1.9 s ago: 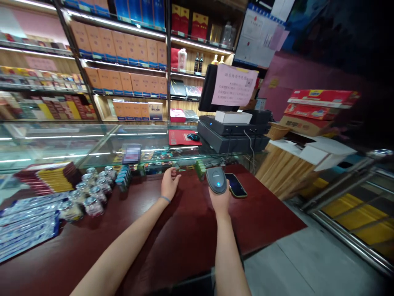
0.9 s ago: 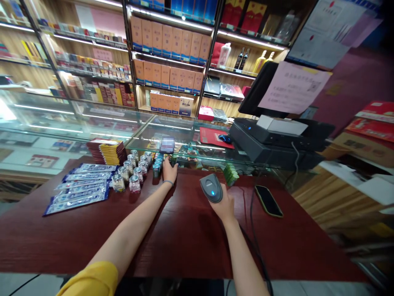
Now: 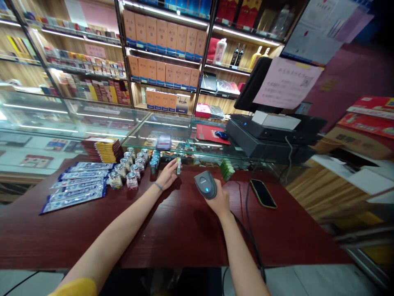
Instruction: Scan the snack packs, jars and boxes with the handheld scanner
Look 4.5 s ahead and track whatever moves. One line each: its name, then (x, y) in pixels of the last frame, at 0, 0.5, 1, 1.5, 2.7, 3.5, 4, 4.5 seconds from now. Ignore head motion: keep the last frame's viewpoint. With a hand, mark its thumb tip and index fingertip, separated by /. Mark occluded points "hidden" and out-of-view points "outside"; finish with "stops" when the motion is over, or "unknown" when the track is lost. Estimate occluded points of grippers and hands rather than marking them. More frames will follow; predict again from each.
grey handheld barcode scanner: (206, 184) (211, 183) (217, 182) (223, 181) (269, 188) (265, 187) (236, 177) (203, 179)
small green gum pack: (179, 166) (175, 170) (177, 169) (194, 172) (231, 176) stops
left hand: (178, 163)/(179, 159) (175, 165)/(177, 162) (176, 166)/(175, 161) (194, 172)/(190, 165) (232, 180)/(228, 175) (226, 178)/(222, 168) (183, 166)/(177, 158) (156, 170)/(150, 161)

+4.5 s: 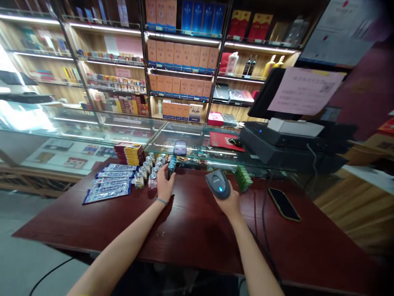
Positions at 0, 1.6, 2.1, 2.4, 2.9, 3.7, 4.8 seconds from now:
grey handheld barcode scanner: (218, 183) (197, 203) (197, 205) (202, 199) (226, 187) (274, 184) (276, 188)
small blue-green gum pack: (171, 169) (175, 176) (174, 176) (177, 177) (191, 176) (230, 168) (233, 171)
left hand: (174, 173)/(168, 164) (173, 170)/(175, 167) (173, 171)/(175, 167) (176, 172)/(176, 167) (193, 175)/(190, 169) (234, 168)/(231, 162) (235, 170)/(233, 168)
right hand: (215, 191)/(219, 184) (204, 209)/(200, 192) (204, 212)/(200, 199) (207, 207)/(205, 196) (225, 193)/(226, 186) (266, 189)/(272, 185) (267, 189)/(273, 186)

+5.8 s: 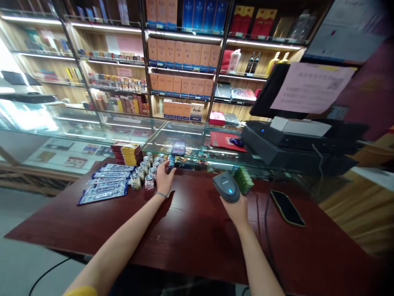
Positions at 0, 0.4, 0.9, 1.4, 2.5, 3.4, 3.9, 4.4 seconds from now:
grey handheld barcode scanner: (227, 187) (215, 191) (213, 193) hidden (229, 188) (281, 191) (280, 192) (275, 189)
small blue-green gum pack: (170, 166) (170, 166) (170, 169) (179, 175) (193, 173) (235, 172) stops
left hand: (175, 168)/(170, 161) (175, 173)/(169, 161) (172, 172)/(171, 167) (178, 172)/(180, 168) (195, 174)/(190, 170) (237, 175)/(233, 170) (235, 174)/(232, 170) (230, 173)/(225, 166)
right hand: (222, 193)/(225, 185) (213, 198)/(215, 190) (213, 200)/(214, 193) unknown

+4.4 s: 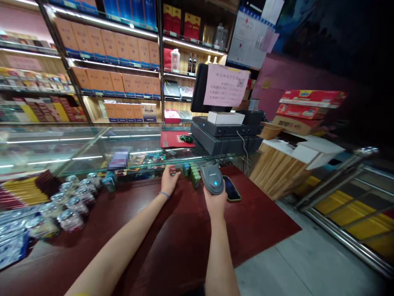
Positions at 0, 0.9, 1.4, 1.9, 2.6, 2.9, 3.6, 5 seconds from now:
grey handheld barcode scanner: (212, 178) (176, 176) (171, 187) (148, 212) (151, 207) (165, 191) (207, 169) (202, 172)
small blue-green gum pack: (109, 183) (109, 183) (109, 185) (115, 191) (117, 191) (124, 188) (178, 173) (187, 173)
left hand: (180, 173)/(174, 167) (116, 187)/(107, 177) (111, 186)/(109, 183) (108, 185)/(112, 179) (111, 186)/(113, 179) (122, 185)/(123, 179) (180, 174)/(176, 169) (151, 179)/(144, 173)
right hand: (204, 185)/(212, 181) (172, 183)/(179, 174) (167, 195)/(172, 184) (158, 216)/(150, 200) (159, 214)/(154, 201) (166, 198)/(168, 189) (201, 176)/(206, 170) (193, 180)/(201, 170)

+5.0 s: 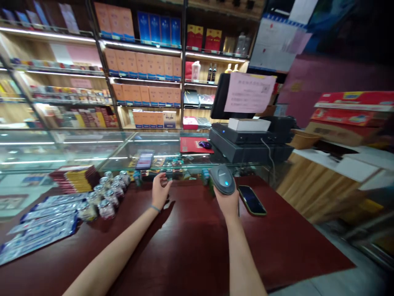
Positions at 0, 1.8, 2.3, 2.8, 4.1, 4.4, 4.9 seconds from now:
grey handheld barcode scanner: (222, 178) hidden (174, 203) (202, 182) (235, 177) (235, 177) (221, 179)
small blue-green gum pack: (138, 178) (147, 185) (146, 185) (163, 179) (207, 181) stops
left hand: (171, 181)/(165, 174) (143, 182)/(144, 173) (144, 183)/(145, 175) (164, 179)/(160, 176) (208, 184)/(204, 180) (208, 184)/(204, 180) (175, 178)/(169, 171)

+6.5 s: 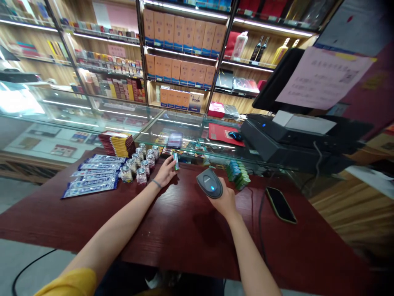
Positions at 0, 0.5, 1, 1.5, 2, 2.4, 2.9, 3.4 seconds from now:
grey handheld barcode scanner: (210, 183) (208, 184) (206, 185) (247, 174) (278, 181) (277, 182) (277, 181) (255, 177)
small blue-green gum pack: (176, 161) (177, 163) (179, 164) (214, 172) (236, 177) stops
left hand: (176, 161)/(174, 155) (176, 162)/(178, 156) (179, 164)/(178, 158) (216, 173)/(210, 167) (235, 178)/(235, 174) (235, 181)/(239, 175) (236, 181)/(238, 171) (202, 172)/(199, 162)

